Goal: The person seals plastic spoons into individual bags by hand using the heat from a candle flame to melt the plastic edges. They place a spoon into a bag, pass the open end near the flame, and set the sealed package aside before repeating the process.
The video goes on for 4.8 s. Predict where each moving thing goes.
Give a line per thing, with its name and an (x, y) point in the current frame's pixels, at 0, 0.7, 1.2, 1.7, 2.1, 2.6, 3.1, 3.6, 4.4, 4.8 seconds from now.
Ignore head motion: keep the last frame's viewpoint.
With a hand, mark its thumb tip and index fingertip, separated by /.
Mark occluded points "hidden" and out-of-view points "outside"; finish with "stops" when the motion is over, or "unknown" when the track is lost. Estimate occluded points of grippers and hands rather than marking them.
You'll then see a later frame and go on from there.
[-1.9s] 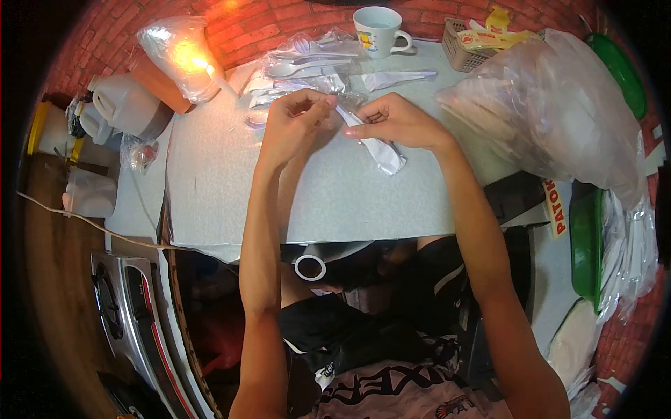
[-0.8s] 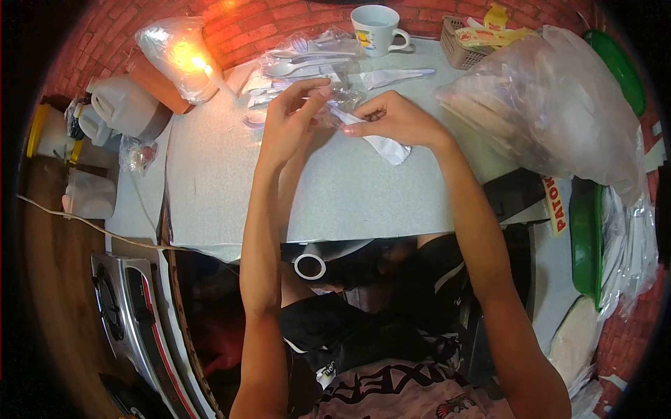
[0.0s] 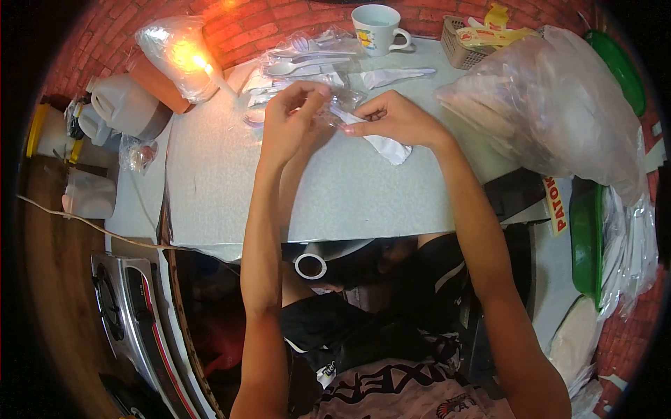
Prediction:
bagged white spoon with napkin: (374, 136) (370, 137) (365, 129) (362, 115) (352, 127) (334, 93) hidden hidden hidden hidden
bagged white spoon with napkin: (395, 76) (395, 76) (395, 76) (395, 76) (395, 76) (395, 76) (392, 82) (381, 60) (356, 103) (330, 87)
left hand: (323, 91)/(328, 95) (325, 95)/(327, 104) (315, 86)/(320, 97) (319, 86)/(324, 94) (317, 86)/(320, 88) (333, 111)/(331, 91) (304, 67)/(279, 37) (326, 97)/(320, 87) (324, 75)/(332, 79) (288, 65)/(293, 68)
right hand: (348, 132)/(368, 134) (348, 130)/(370, 132) (349, 128)/(348, 122) (350, 104)/(350, 108) (342, 117)/(353, 125) (345, 92)/(336, 98) (390, 92)/(387, 79) (388, 60)/(392, 63) (354, 81)/(346, 95) (344, 101)/(339, 105)

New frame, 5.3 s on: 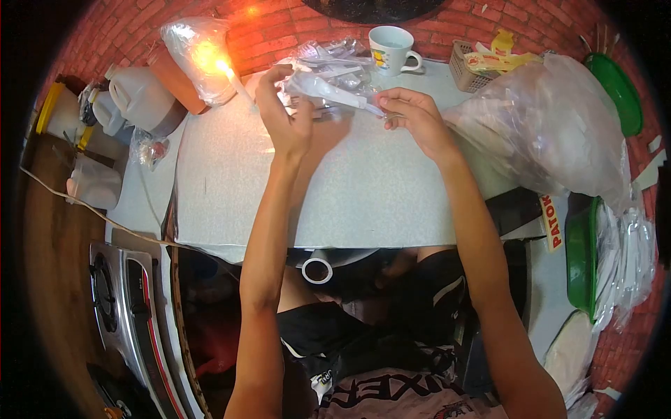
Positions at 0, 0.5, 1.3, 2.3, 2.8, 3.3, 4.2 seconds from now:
bagged white spoon with napkin: (333, 94) (358, 112) (348, 152) (363, 156) (349, 124) (315, 97) (250, 90)
left hand: (302, 99)/(288, 74) (363, 112)/(360, 91) (370, 113)/(374, 116) (353, 106)/(359, 113) (305, 84)/(323, 91) (304, 80)/(317, 90) (235, 80)/(255, 72)
right hand: (385, 101)/(374, 100) (382, 101)/(373, 93) (382, 101)/(372, 95) (364, 117)/(363, 127) (346, 141)/(357, 155) (352, 117)/(346, 138) (339, 143)/(337, 152)

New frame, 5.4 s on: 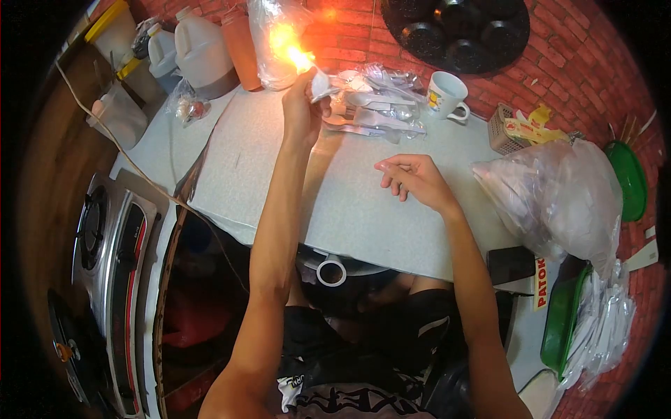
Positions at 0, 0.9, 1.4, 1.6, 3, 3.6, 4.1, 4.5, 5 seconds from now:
bagged white spoon with napkin: (320, 84) (417, 164) (413, 172) (410, 170) (385, 167) (386, 175) (381, 179) (377, 180) (390, 156)
left hand: (311, 69)/(329, 69) (418, 163)/(415, 172) (416, 171)/(413, 181) (412, 170)/(408, 180) (392, 161)/(389, 174) (399, 163)/(396, 171) (399, 146)/(399, 152) (398, 145)/(399, 149) (401, 153)/(401, 152)
right hand: (385, 166)/(379, 172) (438, 132)/(429, 148) (438, 131)/(427, 145) (439, 130)/(428, 139) (429, 140)/(421, 137) (424, 144)/(413, 142) (415, 147)/(412, 144) (411, 150)/(409, 150) (424, 140)/(419, 145)

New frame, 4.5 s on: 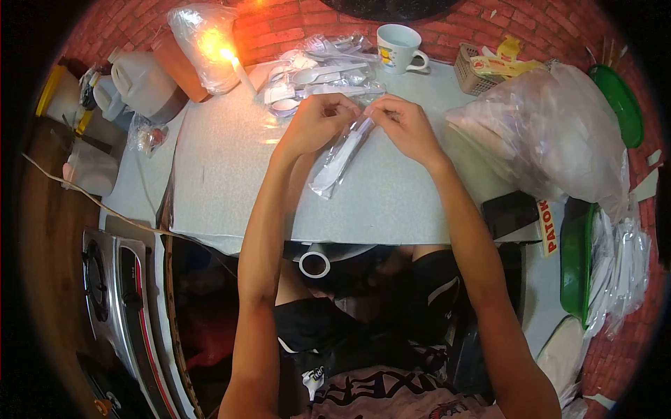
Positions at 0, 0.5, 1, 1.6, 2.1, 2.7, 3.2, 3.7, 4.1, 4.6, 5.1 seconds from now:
bagged white spoon with napkin: (342, 155) (348, 127) (335, 52) hidden hidden hidden hidden hidden hidden hidden hidden
bunch of plastic cutlery packs: hidden hidden (626, 258) (626, 258) (626, 258) (632, 258) (645, 237) (656, 253) (636, 271) (644, 280) (394, 117)
left hand: (353, 113)/(357, 117) (359, 121)/(360, 119) (330, 57)/(334, 30) (354, 67)/(355, 64) (346, 115)/(349, 119) (344, 120)/(347, 122) (344, 120)/(346, 122) (342, 120)/(344, 122) (341, 120)/(344, 122) (348, 125)/(347, 128) (297, 150)/(303, 148)
right hand: (370, 114)/(369, 115) (380, 100)/(377, 107) (393, 91)/(391, 106) (458, 247)/(450, 241) (615, 285)/(647, 263) (611, 271)/(632, 249) (641, 248)/(657, 234) (649, 262)/(656, 252) (623, 284)/(639, 272) (622, 295)/(634, 259) (372, 132)/(379, 114)

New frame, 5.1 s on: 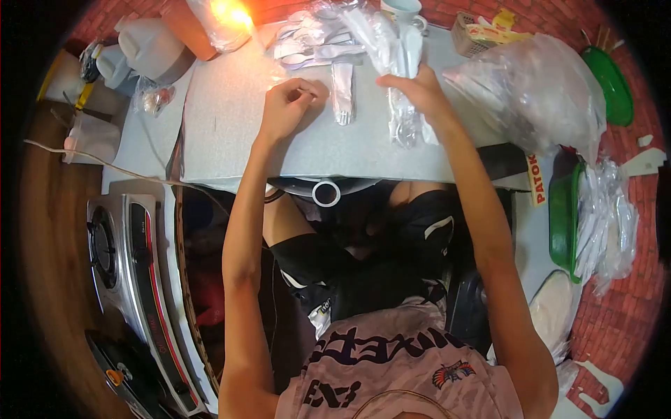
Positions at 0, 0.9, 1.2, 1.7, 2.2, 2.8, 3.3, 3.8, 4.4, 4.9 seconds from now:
bunch of plastic cutlery packs: (398, 68) (412, 76) (420, 78) stops
clear pack of white plastic forks: hidden hidden hidden hidden (378, 87) (337, 50) (338, 53) (339, 50) (343, 50) (338, 53)
left hand: (308, 96)/(314, 95) (371, 83)/(377, 84) (375, 88)/(384, 82) (375, 91)/(383, 89) (379, 91)/(389, 89) (320, 48)/(324, 45) (327, 57)/(333, 52) (335, 48)/(330, 49) (341, 51)/(330, 50) (357, 54)/(341, 38)
right hand: (379, 80)/(384, 66) (429, 131)/(449, 69) (416, 129)/(436, 102) (431, 133)/(442, 116) (413, 101)/(416, 91) (356, 38)/(353, 37) (362, 53)/(363, 49) (360, 56)/(364, 49) (368, 45)/(370, 42) (356, 50)/(357, 43)

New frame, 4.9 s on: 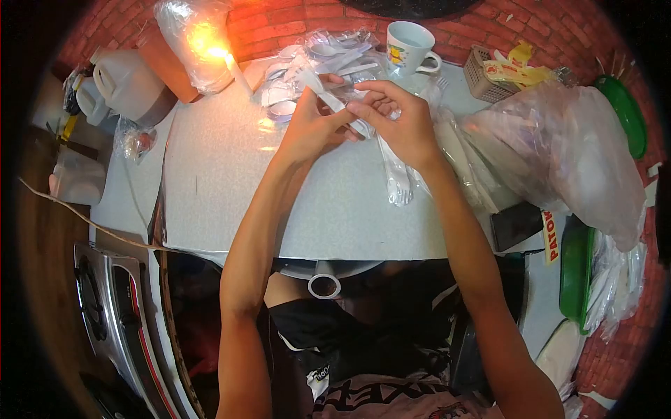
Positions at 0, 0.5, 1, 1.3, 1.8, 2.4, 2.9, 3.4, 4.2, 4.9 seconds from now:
clear pack of white plastic forks: (335, 105) (337, 104) (332, 102) (330, 170) (333, 195) (333, 190) (330, 186) (332, 187) (332, 192) (338, 179)
left hand: (359, 107)/(339, 84) (349, 111)/(342, 89) (332, 112)/(329, 91) (310, 220)/(315, 172) (323, 145)/(321, 125) (330, 133)/(331, 119) (316, 134)/(319, 132) (310, 143)/(313, 138) (315, 137)/(312, 134) (314, 119)/(318, 115)
right hand: (359, 103)/(360, 92) (368, 104)/(369, 96) (407, 72)/(398, 68) (397, 80)/(384, 78) (350, 109)/(344, 106) (343, 129)/(340, 102) (345, 138)/(340, 137) (345, 137)/(342, 136) (330, 141)/(328, 119) (326, 141)/(321, 133)

